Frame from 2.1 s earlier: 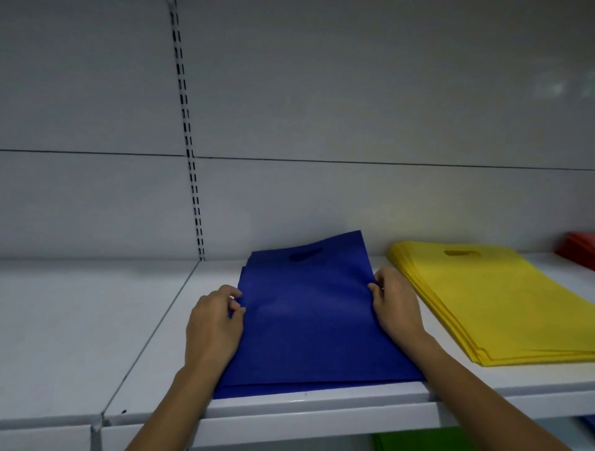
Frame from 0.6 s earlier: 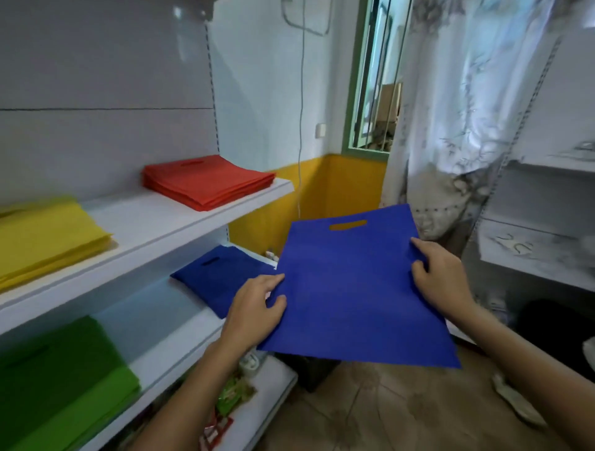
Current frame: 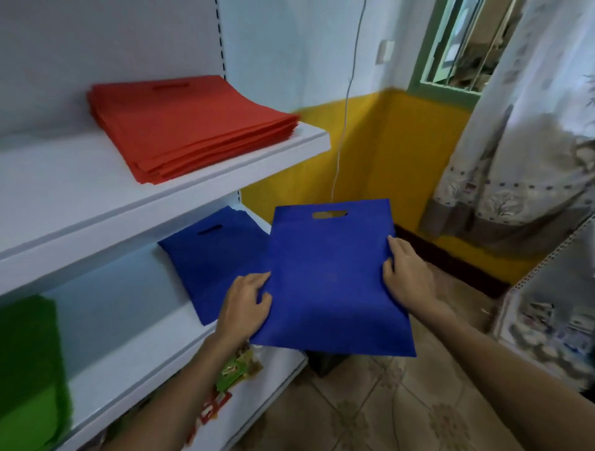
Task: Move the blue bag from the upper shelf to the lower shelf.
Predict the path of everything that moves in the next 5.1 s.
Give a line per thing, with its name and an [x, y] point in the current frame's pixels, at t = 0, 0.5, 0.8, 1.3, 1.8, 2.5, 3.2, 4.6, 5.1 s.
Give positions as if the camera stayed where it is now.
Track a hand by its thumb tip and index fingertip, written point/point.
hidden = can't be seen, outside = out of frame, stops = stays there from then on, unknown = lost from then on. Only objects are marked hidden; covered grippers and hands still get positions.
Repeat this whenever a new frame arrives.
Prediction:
blue tote bag: [332, 276] [256, 251] [240, 254] [228, 259] stops
left hand: [266, 289]/[268, 267] [209, 284]/[201, 270] [205, 286]/[194, 276] [182, 291]/[174, 279] outside unknown
right hand: [386, 255]/[391, 232] [286, 218]/[282, 200] [263, 228]/[257, 210] [242, 233]/[232, 219] [35, 351]/outside unknown

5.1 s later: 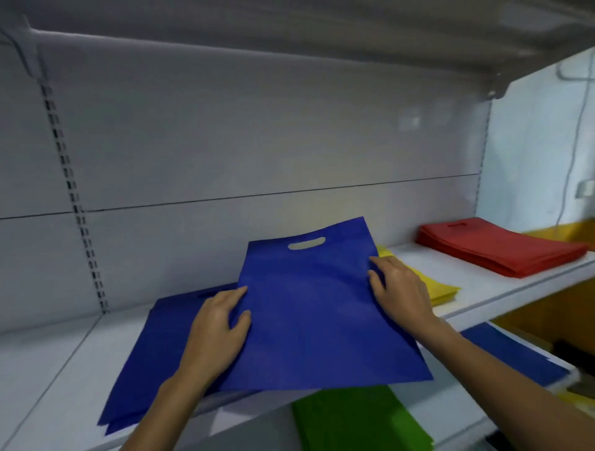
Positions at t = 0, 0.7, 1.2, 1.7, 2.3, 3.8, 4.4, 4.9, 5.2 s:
blue tote bag: [314, 309] outside outside [545, 348] [500, 354] hidden hidden hidden hidden
blue tote bag: [167, 349] [167, 349] [167, 349] [167, 349] [167, 349] [167, 349] [167, 349] [167, 349] [216, 337]
left hand: [247, 308]/[244, 279] outside outside [512, 355]/[492, 342] [477, 364]/[460, 353] outside [129, 355]/[133, 330] [142, 356]/[137, 334] [138, 352]/[138, 338]
right hand: [371, 267]/[372, 253] outside outside [560, 334]/[548, 313] [514, 345]/[503, 331] [238, 372]/[214, 340] [262, 284]/[259, 265] [258, 302]/[271, 297] [260, 299]/[264, 292]

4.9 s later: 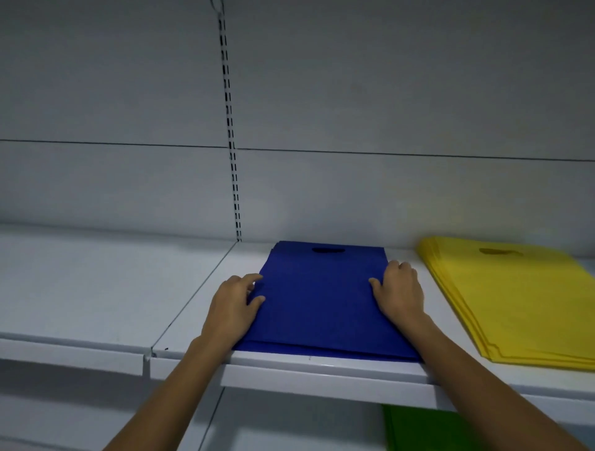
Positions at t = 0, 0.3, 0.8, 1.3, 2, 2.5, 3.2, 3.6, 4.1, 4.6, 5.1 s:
blue tote bag: [321, 297] [322, 294] [323, 285] [570, 355] hidden outside outside outside stops
left hand: [262, 291]/[260, 270] [259, 286]/[261, 274] [245, 276]/[255, 258] [462, 321]/[446, 293] outside outside outside outside outside outside [259, 297]/[259, 283]
right hand: [375, 275]/[389, 273] [378, 273]/[384, 266] [390, 256]/[386, 238] outside unknown

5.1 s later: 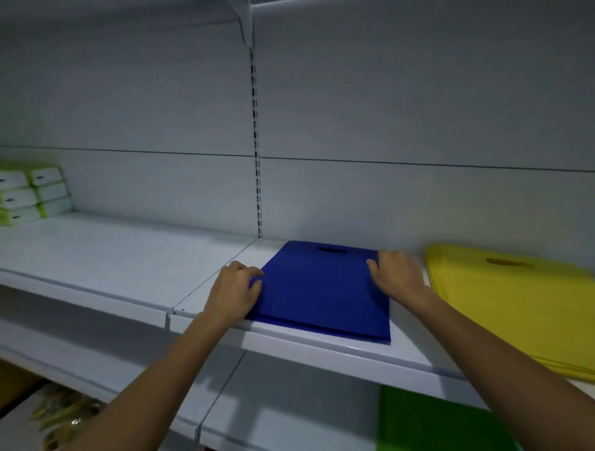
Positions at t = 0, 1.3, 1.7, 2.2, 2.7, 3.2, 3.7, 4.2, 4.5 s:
blue tote bag: [323, 286] [354, 280] outside hidden outside outside outside stops
left hand: [258, 277]/[261, 267] [288, 265]/[292, 260] [528, 339]/[531, 316] unknown
right hand: [372, 257]/[383, 263] [415, 277]/[414, 259] outside unknown

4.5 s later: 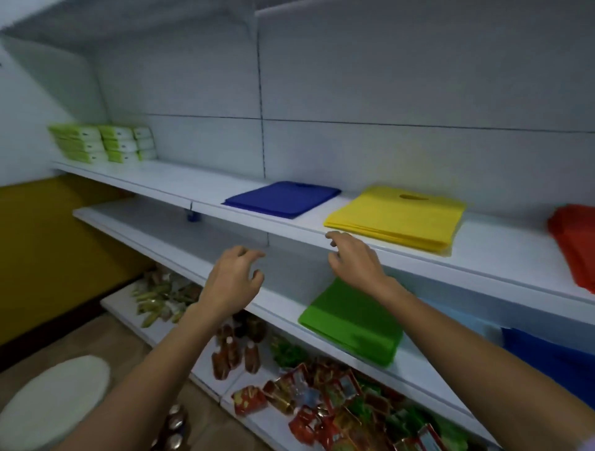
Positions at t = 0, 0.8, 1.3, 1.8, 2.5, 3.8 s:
blue tote bag: [284, 198] [284, 198] [284, 198] [277, 199] [281, 185] outside
left hand: [259, 265]/[263, 246] [207, 187]/[213, 177] [246, 182]/[252, 177] [251, 187]/[254, 182] [253, 179]/[261, 171] outside
right hand: [333, 249]/[327, 230] [261, 173]/[263, 164] [318, 180]/[326, 175] [310, 190]/[318, 188] [324, 178]/[326, 170] outside

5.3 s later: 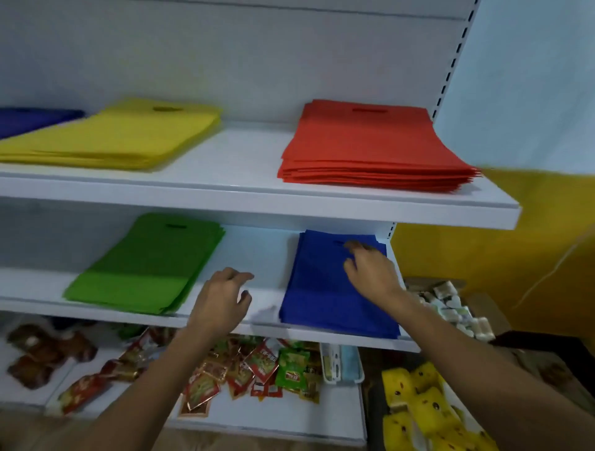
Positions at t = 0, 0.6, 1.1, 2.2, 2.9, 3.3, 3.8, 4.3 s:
blue tote bag: [28, 119] [28, 119] [28, 119] [28, 119] [7, 146] [28, 128] [194, 254] outside
left hand: [246, 286]/[252, 267] outside outside outside outside outside [42, 199]/[79, 173] [277, 358]/[307, 333]
right hand: [351, 256]/[348, 239] outside/[8, 147] outside [16, 115]/[45, 117] [7, 113]/[12, 98] outside/[15, 68] [128, 275]/[196, 237] outside

